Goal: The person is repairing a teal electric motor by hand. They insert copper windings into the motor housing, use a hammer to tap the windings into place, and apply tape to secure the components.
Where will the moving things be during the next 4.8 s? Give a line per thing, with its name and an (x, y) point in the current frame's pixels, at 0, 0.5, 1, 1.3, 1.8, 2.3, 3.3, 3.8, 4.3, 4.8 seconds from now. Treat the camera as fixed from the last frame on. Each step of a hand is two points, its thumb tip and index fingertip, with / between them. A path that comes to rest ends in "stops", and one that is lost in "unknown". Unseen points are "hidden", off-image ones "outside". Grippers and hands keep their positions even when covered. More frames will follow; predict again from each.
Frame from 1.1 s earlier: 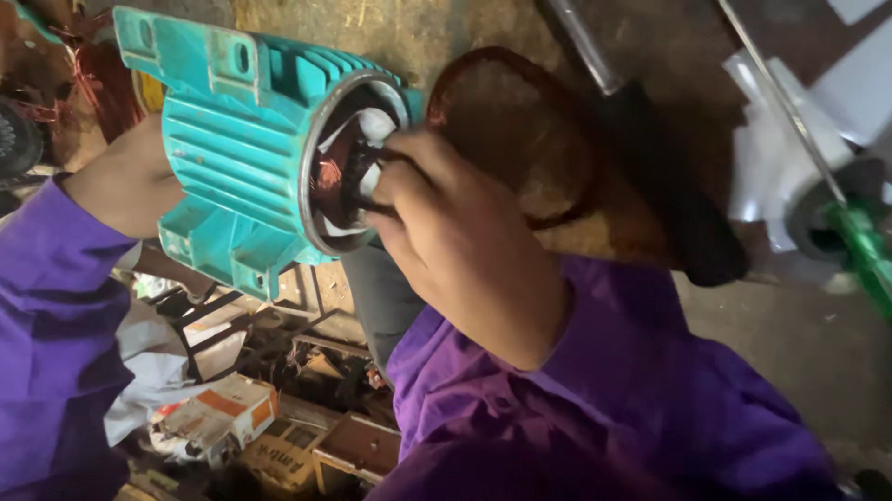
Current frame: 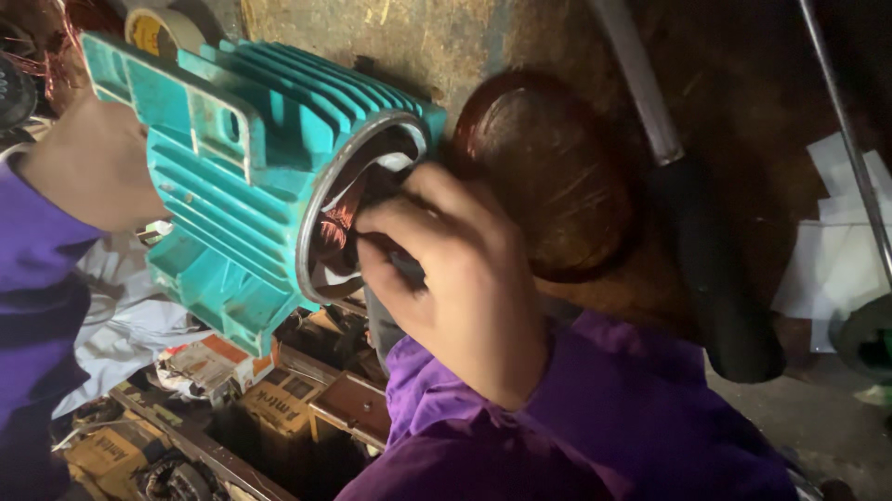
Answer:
teal electric motor housing with copper windings: (262, 188) (257, 195) (264, 205) (267, 209) (265, 200) (269, 199) (237, 197) (257, 187) (265, 200) (249, 205)
left hand: (178, 190)/(165, 181) (185, 201)/(178, 185) (217, 203)/(232, 179) (217, 201)/(230, 177) (228, 175)/(236, 142) (207, 189)/(217, 170) (181, 187)/(192, 132) (264, 236)/(262, 209) (232, 223)/(237, 200) (243, 228)/(242, 199)
right hand: (364, 250)/(367, 228) (353, 251)/(362, 229) (358, 260)/(365, 242) (351, 266)/(359, 252) (360, 259)/(367, 247) (358, 252)/(364, 241) (344, 250)/(349, 228) (359, 247)/(363, 236) (368, 261)/(378, 254) (346, 296)/(326, 275)

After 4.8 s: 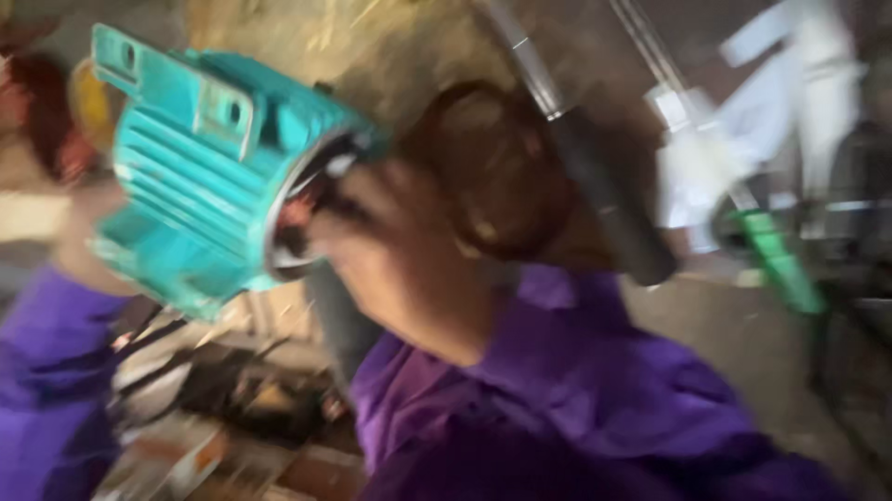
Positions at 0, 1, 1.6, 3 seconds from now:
teal electric motor housing with copper windings: (223, 174) (259, 173) stops
left hand: (201, 219)/(200, 190) (387, 348)/(376, 336) (477, 405)/(457, 394) (368, 342)/(361, 336)
right hand: (325, 243)/(307, 221) (772, 342)/(791, 347) outside (422, 347)/(415, 338)

